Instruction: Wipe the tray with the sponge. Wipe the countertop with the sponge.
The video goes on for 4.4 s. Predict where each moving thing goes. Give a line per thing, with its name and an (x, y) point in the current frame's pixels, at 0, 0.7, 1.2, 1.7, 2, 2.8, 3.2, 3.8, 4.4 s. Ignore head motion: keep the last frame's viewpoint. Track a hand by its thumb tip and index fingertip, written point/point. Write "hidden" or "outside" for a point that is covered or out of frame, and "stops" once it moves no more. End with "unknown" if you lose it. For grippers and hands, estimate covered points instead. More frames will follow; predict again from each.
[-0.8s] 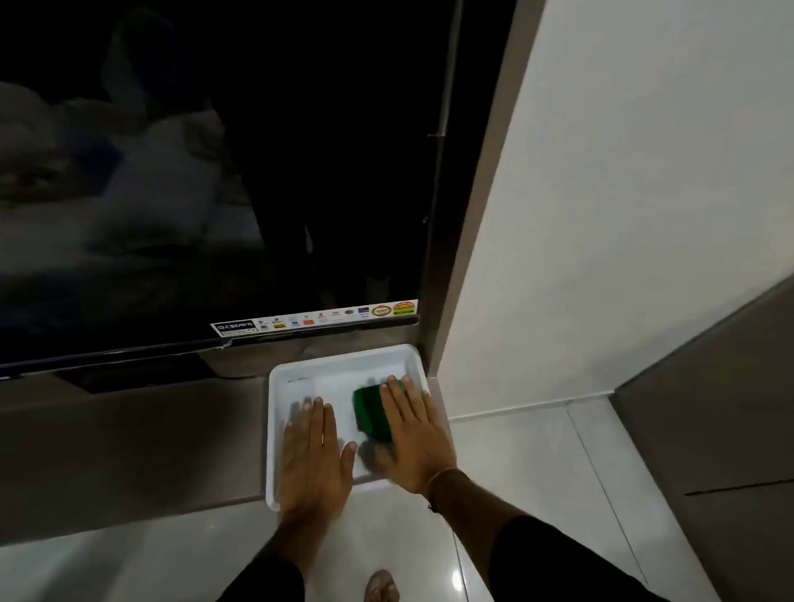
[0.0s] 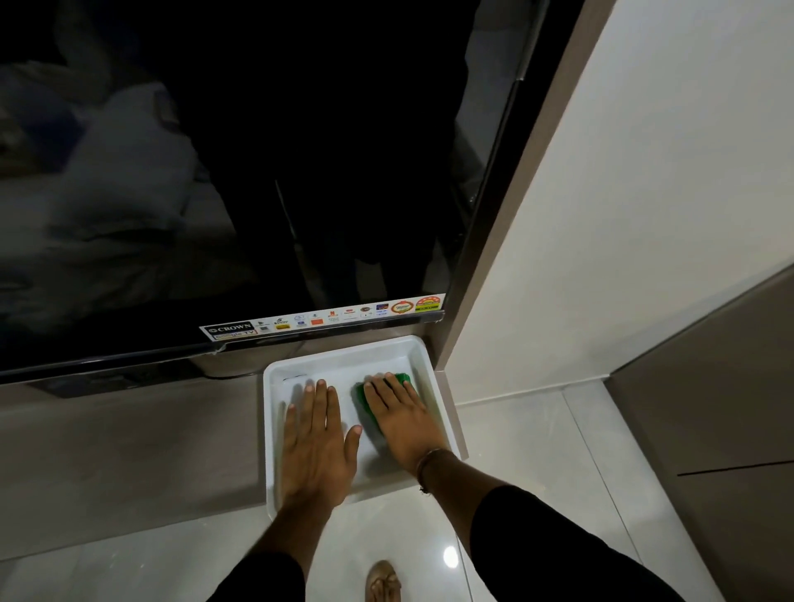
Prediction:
green sponge: (383, 397) (747, 408) outside outside outside outside outside outside outside
left hand: (356, 424)/(327, 389) (766, 439)/(686, 372) outside outside outside outside outside outside outside
right hand: (379, 420)/(369, 377) (762, 447)/(777, 383) outside outside outside outside outside outside outside

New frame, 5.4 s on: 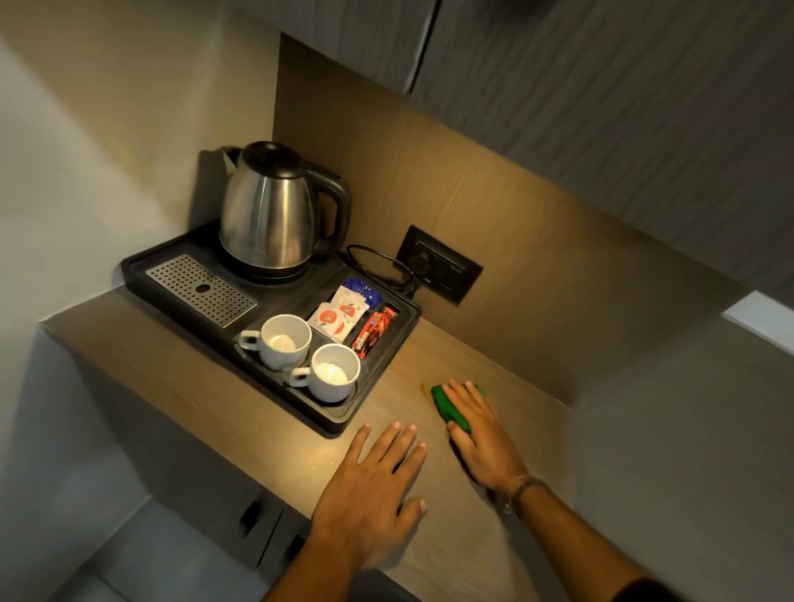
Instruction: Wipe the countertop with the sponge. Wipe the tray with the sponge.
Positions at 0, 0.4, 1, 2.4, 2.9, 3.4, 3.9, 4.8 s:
green sponge: (457, 406) (461, 408) (455, 392) (495, 508) outside outside hidden hidden
left hand: (428, 494)/(427, 437) (429, 495)/(426, 436) (429, 495)/(427, 438) (407, 510)/(402, 445) outside unknown
right hand: (450, 421)/(446, 383) (458, 420)/(452, 385) (443, 407)/(443, 371) (471, 531)/(482, 468) outside/(365, 590) unknown

